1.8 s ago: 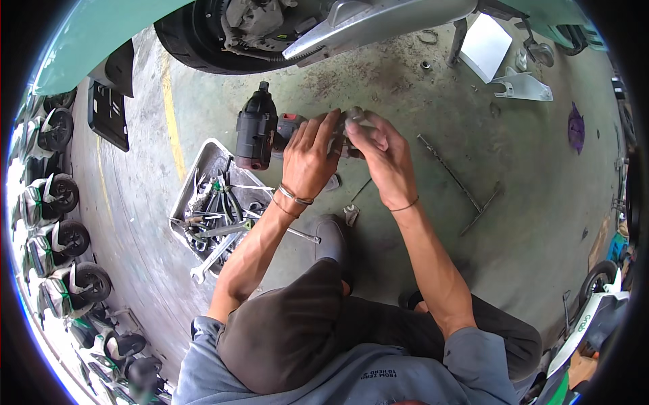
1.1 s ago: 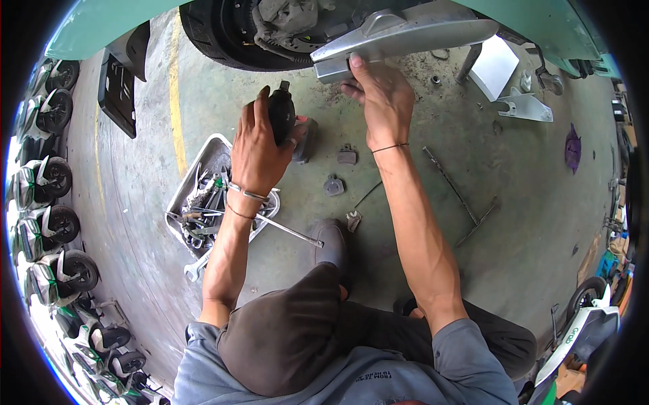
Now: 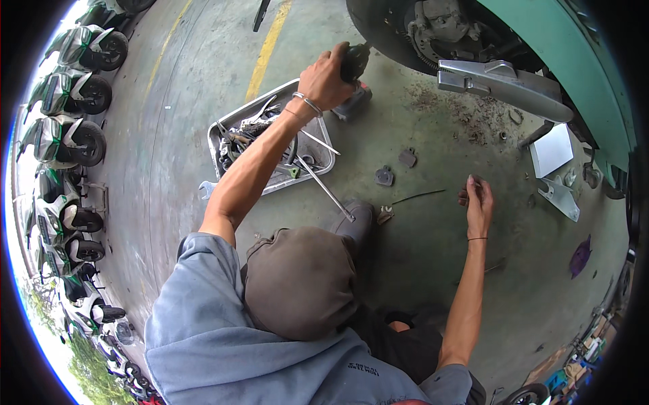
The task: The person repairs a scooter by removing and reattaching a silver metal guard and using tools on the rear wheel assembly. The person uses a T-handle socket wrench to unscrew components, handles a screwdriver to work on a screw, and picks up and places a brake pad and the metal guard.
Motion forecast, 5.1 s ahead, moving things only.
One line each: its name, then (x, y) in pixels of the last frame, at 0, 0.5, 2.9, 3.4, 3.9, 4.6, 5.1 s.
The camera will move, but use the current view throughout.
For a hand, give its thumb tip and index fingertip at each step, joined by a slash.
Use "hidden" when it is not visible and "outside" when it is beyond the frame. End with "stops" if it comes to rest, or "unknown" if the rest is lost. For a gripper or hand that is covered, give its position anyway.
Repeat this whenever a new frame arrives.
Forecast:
black and red cordless impact wrench: (353, 69) (331, 61) stops
green-handled screwdriver: (283, 122) (283, 122) (283, 122) (283, 122) (283, 122) (287, 116) (461, 230)
left hand: (356, 81)/(344, 44) (313, 60)/(298, 49) unknown
right hand: (472, 179)/(470, 178) (411, 177)/(411, 176) (555, 314)/(566, 304) (568, 303)/(578, 291) (529, 239)/(536, 223) (396, 207)/(406, 190) (455, 241)/(462, 239)

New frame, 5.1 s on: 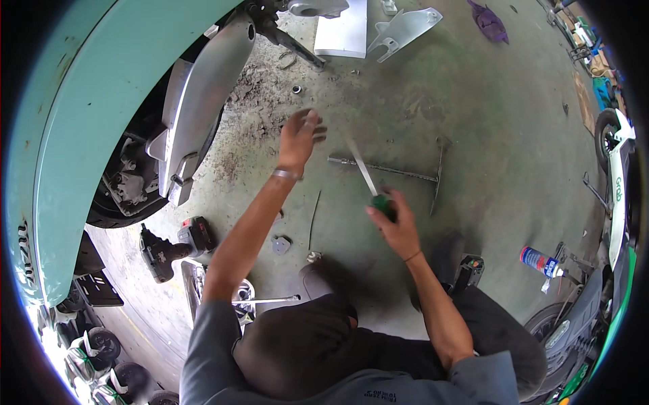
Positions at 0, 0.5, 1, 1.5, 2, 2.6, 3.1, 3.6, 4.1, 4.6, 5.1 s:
green-handled screwdriver: (373, 190) (443, 202) (386, 198) (306, 245) (307, 249) (296, 248) (277, 239) (274, 235) (279, 235) (269, 238) (264, 247)
small dark screw: (355, 72) (357, 73) (310, 125) (230, 194) (222, 198) (177, 197) (183, 173) (182, 175) (185, 170) (180, 174) (170, 184)
left hand: (316, 114)/(316, 113) (358, 75)/(354, 72) (309, 130)/(311, 130) (232, 201)/(236, 192) (230, 203)/(230, 194) (188, 199)/(199, 181) (189, 193)/(202, 175) (210, 195)/(221, 190) (210, 202)/(234, 198) (200, 197)/(218, 199) (195, 194)/(210, 195)
right hand: (372, 215)/(380, 197) (433, 230)/(450, 214) (381, 235)/(397, 212) (323, 279)/(329, 252) (323, 283)/(329, 256) (317, 294)/(320, 261) (293, 282)/(296, 253) (297, 284)/(301, 246) (327, 258)/(308, 251) (306, 264)/(296, 256) (284, 278)/(281, 250)

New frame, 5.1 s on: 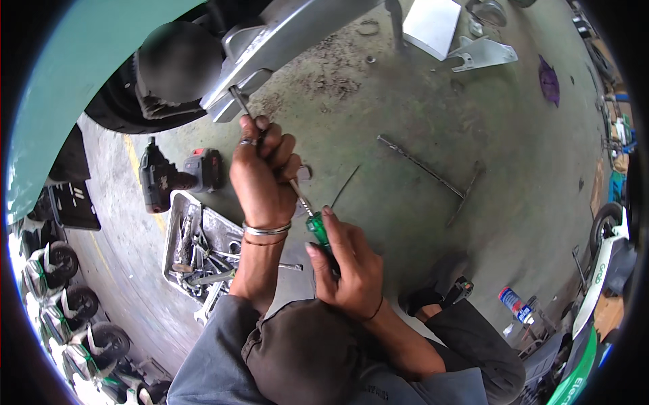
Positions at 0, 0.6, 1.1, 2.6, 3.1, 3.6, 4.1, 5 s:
green-handled screwdriver: (305, 206) (328, 220) (466, 228) (343, 218) (331, 212) (312, 196) stops
small dark screw: hidden hidden (426, 69) (285, 138) (281, 121) (252, 99) (248, 99) (252, 95)
left hand: (244, 118)/(265, 126) (292, 115)/(317, 124) (428, 69)/(419, 62) (281, 133)/(289, 139) (267, 124)/(280, 121) (244, 111)/(254, 95) (239, 112)/(250, 97) (253, 124)/(267, 126)
right hand: (331, 248)/(329, 215) (367, 252)/(355, 230) (470, 249)/(460, 241) (362, 250)/(365, 231) (349, 245)/(350, 224) (330, 234)/(333, 211) (329, 230)/(332, 204) (337, 225)/(330, 214)

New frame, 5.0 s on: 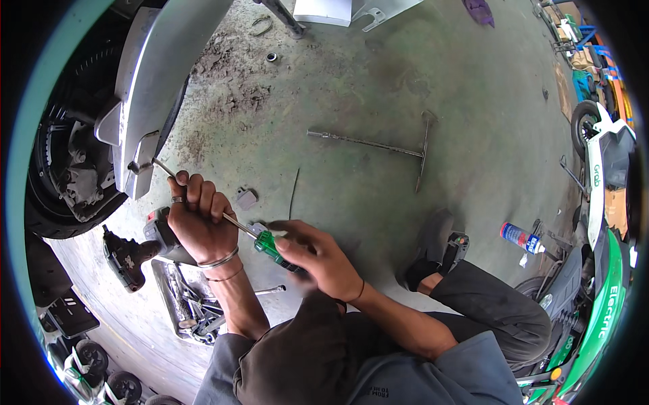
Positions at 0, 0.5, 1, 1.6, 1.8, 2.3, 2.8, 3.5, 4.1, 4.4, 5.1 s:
green-handled screwdriver: (244, 229) (246, 226) (244, 229) (244, 226) (240, 228) (241, 230) (249, 226) (327, 231) (375, 192) stops
silver metal guard: (387, 9) (387, 9) (387, 9) (387, 9) (387, 9) (387, 9) (387, 9) (392, 3) (336, 86) (315, 146) (306, 182)
small silver end cap: outside outside outside outside outside outside outside outside outside outside (368, 8)
left hand: (171, 183)/(182, 181) (171, 179)/(184, 179) (167, 175)/(179, 175) (171, 169)/(177, 168) (167, 167)/(177, 165) (165, 165)/(174, 166) (165, 173)/(179, 170) (309, 204)/(307, 202) (328, 138)/(305, 121) (307, 176)/(302, 184) (325, 222)/(319, 220)
right hand: (282, 249)/(274, 239) (296, 249)/(292, 229) (301, 255)/(300, 228) (297, 269)/(303, 234) (299, 268)/(309, 226) (295, 262)/(291, 233) (301, 241)/(288, 226) (359, 20)/(369, 27) (377, 171)/(363, 165) (358, 23)/(356, 16) (382, 8)/(374, 7)

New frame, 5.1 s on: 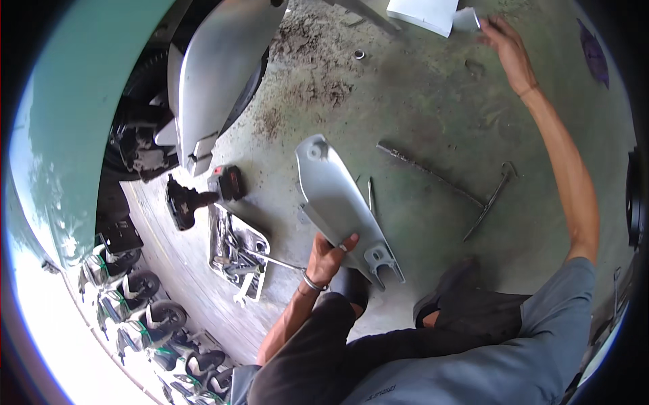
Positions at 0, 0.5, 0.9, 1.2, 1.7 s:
silver metal guard: (340, 206) (333, 232) (308, 247) (300, 257) (378, 294)
small silver end cap: (465, 20) (352, 254) (339, 244) (328, 251) (379, 274)
left hand: (355, 238)/(354, 232) (379, 270)/(364, 221) (362, 254)/(356, 234) (350, 260)/(343, 239) (386, 282)/(385, 253)
right hand: (483, 25)/(475, 20) (360, 239)/(365, 235) (339, 248)/(317, 234) (452, 187)/(446, 169) (460, 192)/(452, 173)

